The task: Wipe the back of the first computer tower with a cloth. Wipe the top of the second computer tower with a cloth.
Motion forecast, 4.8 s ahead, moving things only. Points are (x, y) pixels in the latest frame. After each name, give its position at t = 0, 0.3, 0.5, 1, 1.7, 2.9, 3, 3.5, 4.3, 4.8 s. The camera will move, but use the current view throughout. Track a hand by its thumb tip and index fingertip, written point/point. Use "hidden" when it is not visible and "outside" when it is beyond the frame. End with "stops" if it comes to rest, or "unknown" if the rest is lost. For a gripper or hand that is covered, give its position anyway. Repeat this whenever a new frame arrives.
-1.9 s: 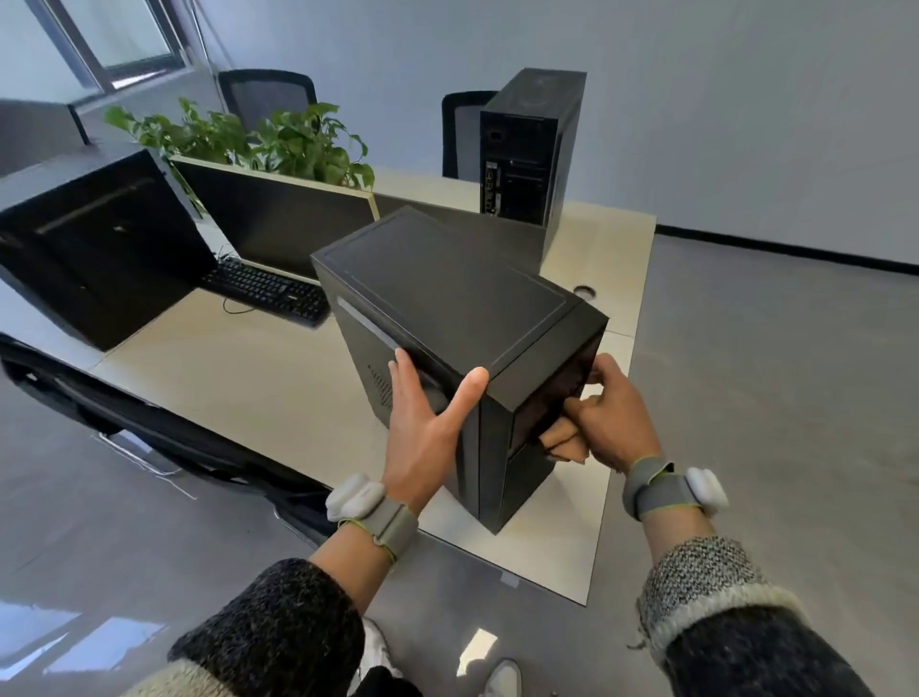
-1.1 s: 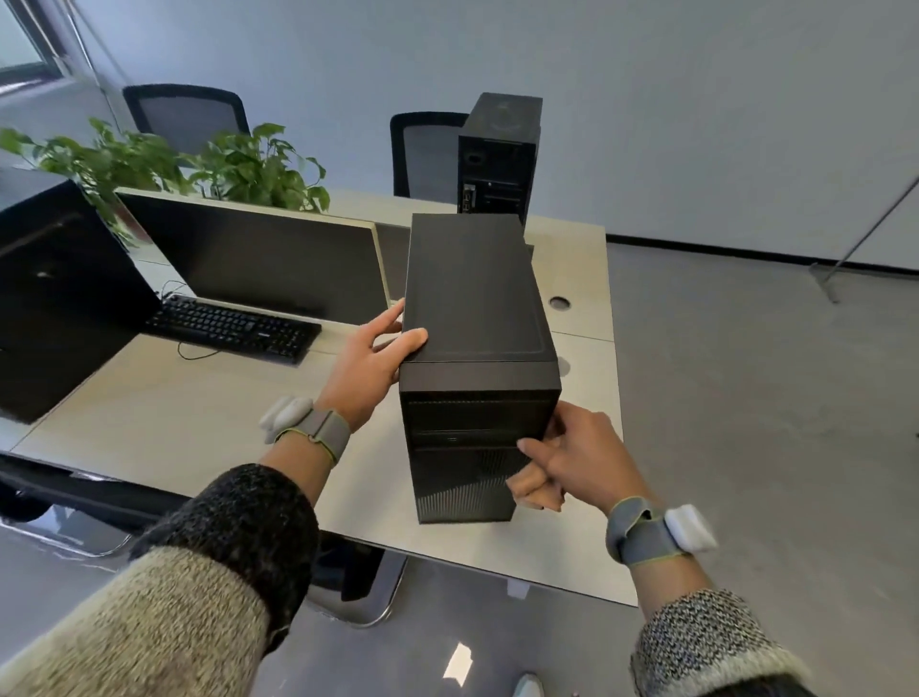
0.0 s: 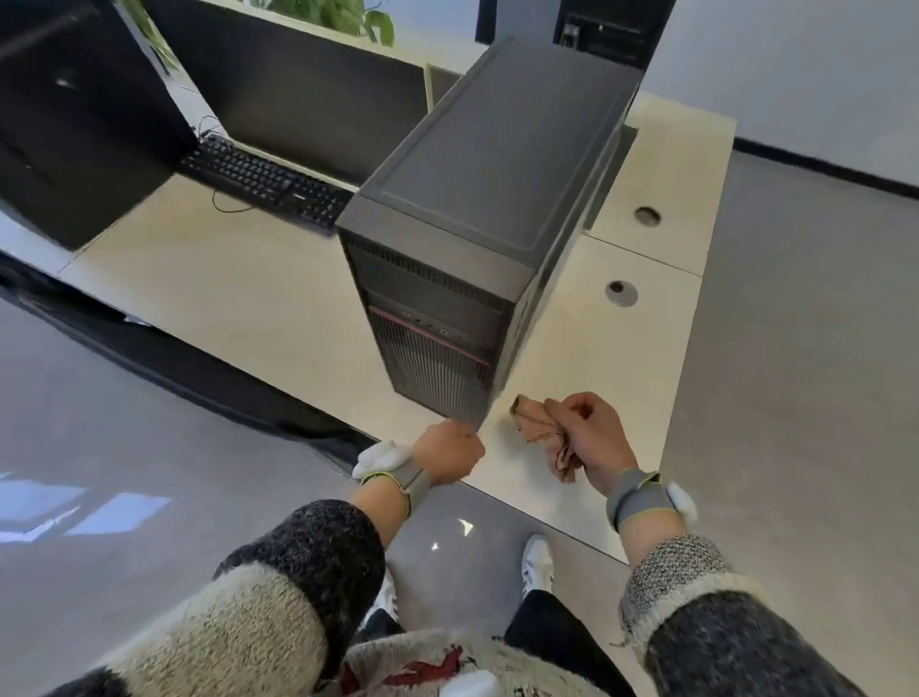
small brown cloth: (544, 433) (615, 355) (584, 330) (552, 424) (461, 541) outside outside outside outside outside
left hand: (472, 451)/(476, 459) (571, 444)/(573, 447) (557, 434)/(562, 434) (534, 465)/(546, 461) (439, 532)/(444, 524) outside outside outside outside outside
right hand: (546, 405)/(563, 415) (624, 359)/(632, 346) (595, 336)/(597, 333) (575, 426)/(560, 415) (466, 547)/(452, 531) outside outside outside outside outside

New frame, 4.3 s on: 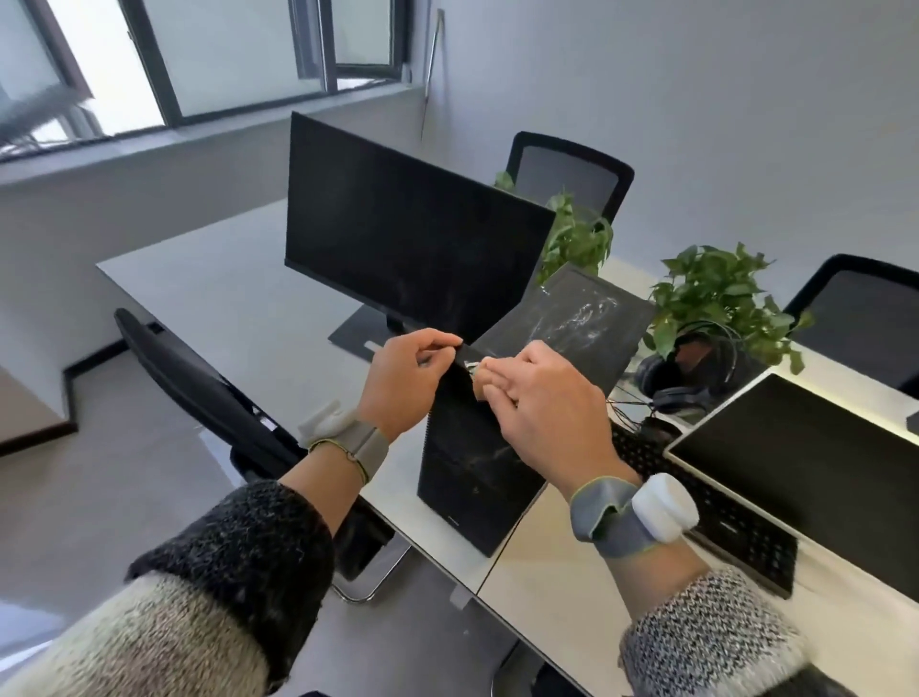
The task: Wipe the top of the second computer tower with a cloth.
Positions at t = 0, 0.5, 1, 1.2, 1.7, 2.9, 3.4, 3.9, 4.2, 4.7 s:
small brown cloth: (481, 379) (501, 386) (474, 371) (463, 360) (584, 429) (565, 409) (496, 348) (538, 380) (555, 391) (584, 410)
left hand: (447, 349)/(460, 338) (450, 334)/(460, 332) (463, 328)/(475, 342) (467, 330)/(476, 345) (459, 330)/(479, 329) (462, 334)/(481, 338) (466, 334)/(480, 338) (471, 317)/(475, 320) (463, 301)/(463, 309) (477, 312)/(477, 319)
right hand: (484, 376)/(481, 369) (512, 397)/(507, 386) (485, 363)/(480, 373) (468, 350)/(465, 359) (596, 429)/(581, 415) (545, 399)/(548, 405) (492, 350)/(483, 352) (541, 376)/(538, 384) (498, 334)/(506, 330) (585, 404)/(596, 425)

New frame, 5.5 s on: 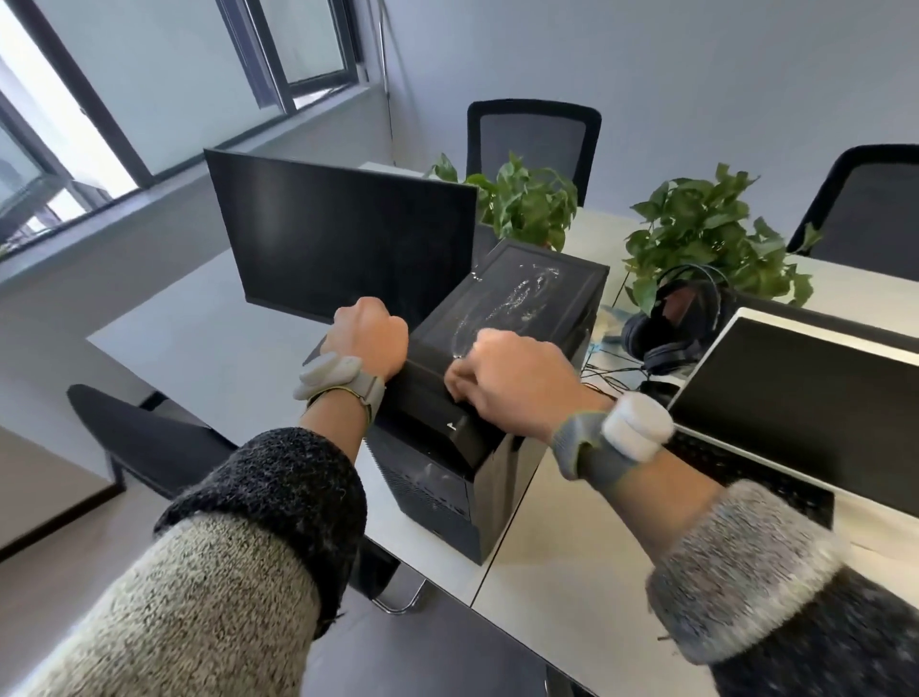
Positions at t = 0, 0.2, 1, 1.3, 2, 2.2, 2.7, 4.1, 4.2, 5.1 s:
small brown cloth: (458, 382) (502, 407) (421, 347) (512, 402) (444, 358) (427, 347) (519, 387) (511, 370) (481, 359) (534, 373)
right hand: (457, 378)/(459, 394) (500, 400)/(501, 417) (423, 350)/(425, 351) (506, 395)/(506, 404) (412, 323)/(405, 322) (426, 347)/(425, 356) (511, 381)/(509, 384) (506, 368)/(512, 380) (479, 353)/(488, 372) (532, 371)/(530, 374)

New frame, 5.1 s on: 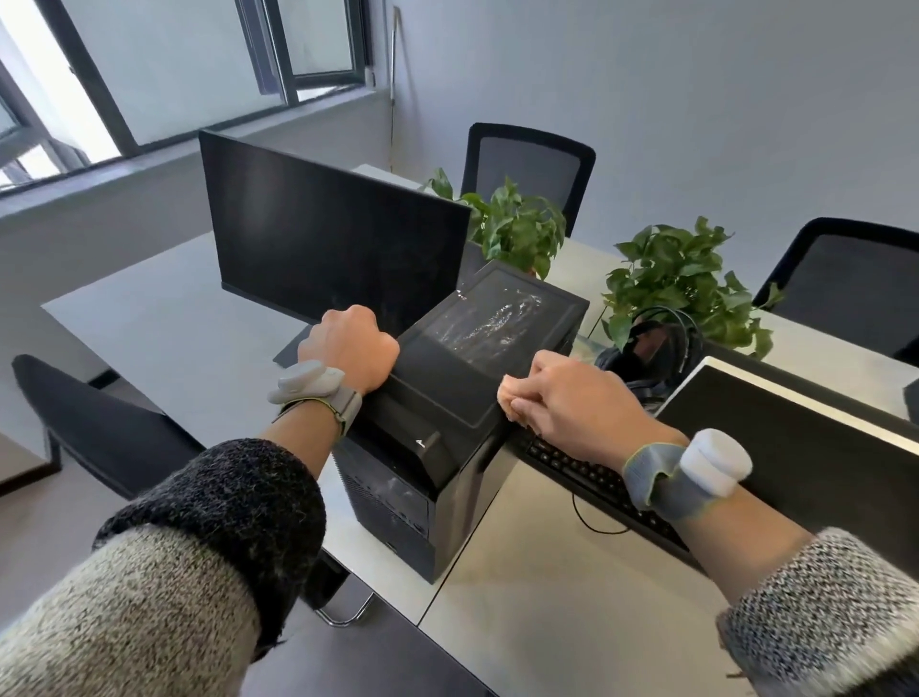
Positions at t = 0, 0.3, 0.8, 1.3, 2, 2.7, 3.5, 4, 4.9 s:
small brown cloth: (508, 398) (453, 366) (430, 349) (494, 385) (431, 343) (479, 363) (490, 370) (486, 361) (516, 373)
left hand: (374, 337)/(377, 346) (373, 335)/(375, 344) (371, 334)/(373, 342) (371, 337)/(373, 346) (374, 336)/(374, 345) (384, 323)/(387, 339) (389, 339)/(387, 351) (393, 340)/(389, 350) (396, 341)/(394, 352)
right hand: (507, 396)/(504, 398) (455, 363)/(458, 377) (431, 344)/(431, 357) (492, 381)/(499, 398) (436, 341)/(436, 358) (478, 361)/(479, 373) (488, 368)/(489, 374) (480, 360)/(480, 365) (518, 369)/(515, 379)

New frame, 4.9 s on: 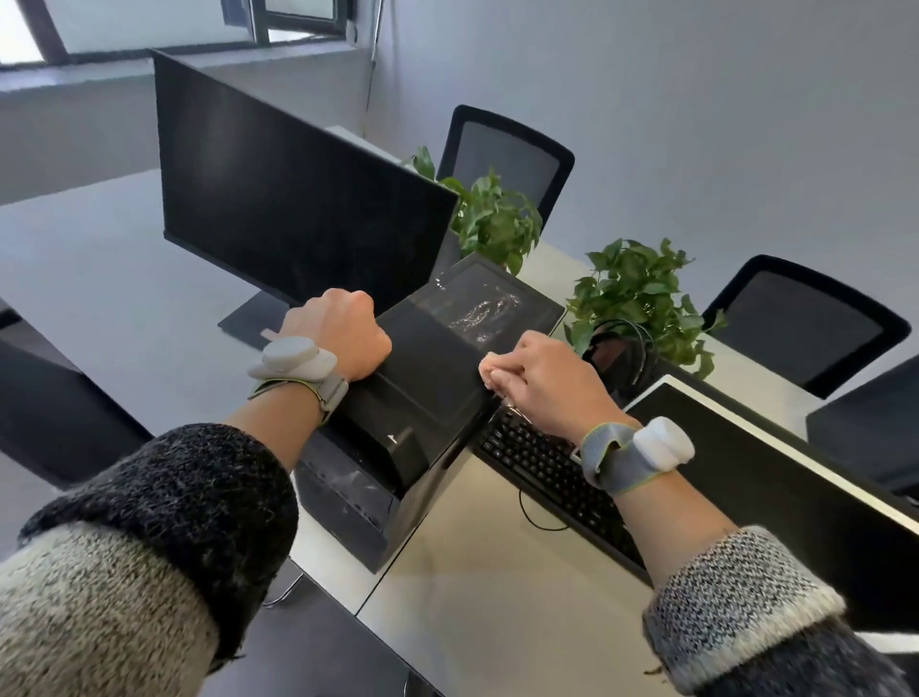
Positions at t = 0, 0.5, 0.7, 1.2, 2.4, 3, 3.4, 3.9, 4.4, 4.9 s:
small brown cloth: (490, 372) (401, 301) (402, 299) (502, 364) (509, 359) (431, 304) (432, 298) (520, 358) (419, 291) (466, 319)
right hand: (493, 368)/(488, 378) (401, 298)/(400, 319) (406, 297)/(406, 316) (504, 362)/(497, 369) (511, 358)/(508, 373) (439, 300)/(440, 319) (442, 300)/(443, 320) (522, 358)/(515, 361) (423, 288)/(430, 308) (465, 317)/(473, 342)

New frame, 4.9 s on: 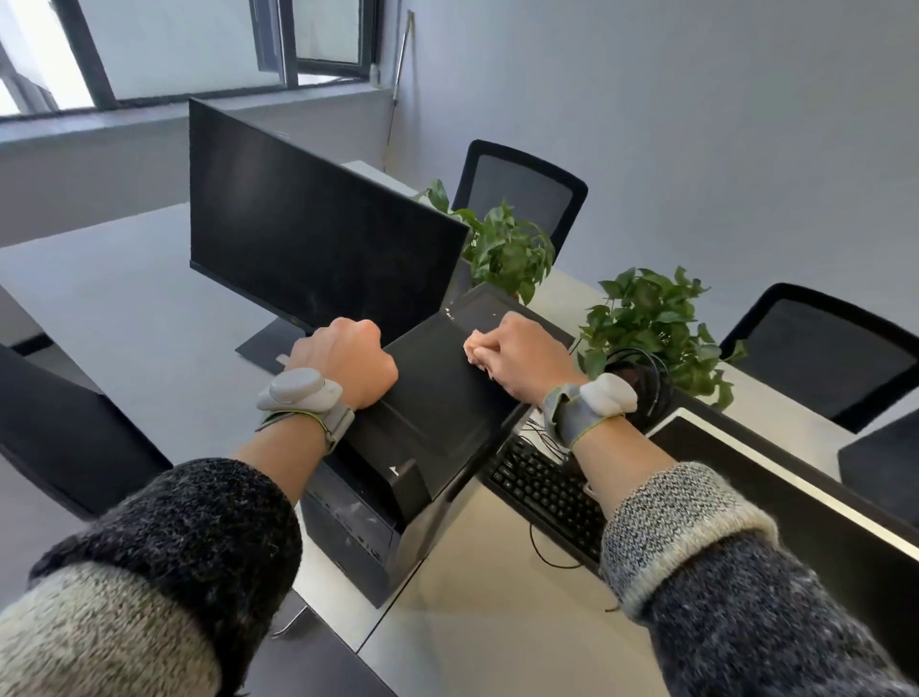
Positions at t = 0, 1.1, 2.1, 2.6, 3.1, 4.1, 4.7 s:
small brown cloth: (474, 349) (431, 309) (485, 348) (447, 316) (535, 374) (500, 344) (497, 340)
right hand: (473, 347)/(481, 372) (435, 307)/(438, 327) (492, 347)/(493, 361) (449, 312)/(451, 332) (536, 373)/(530, 374) (502, 341)/(502, 356) (501, 338)/(498, 347)

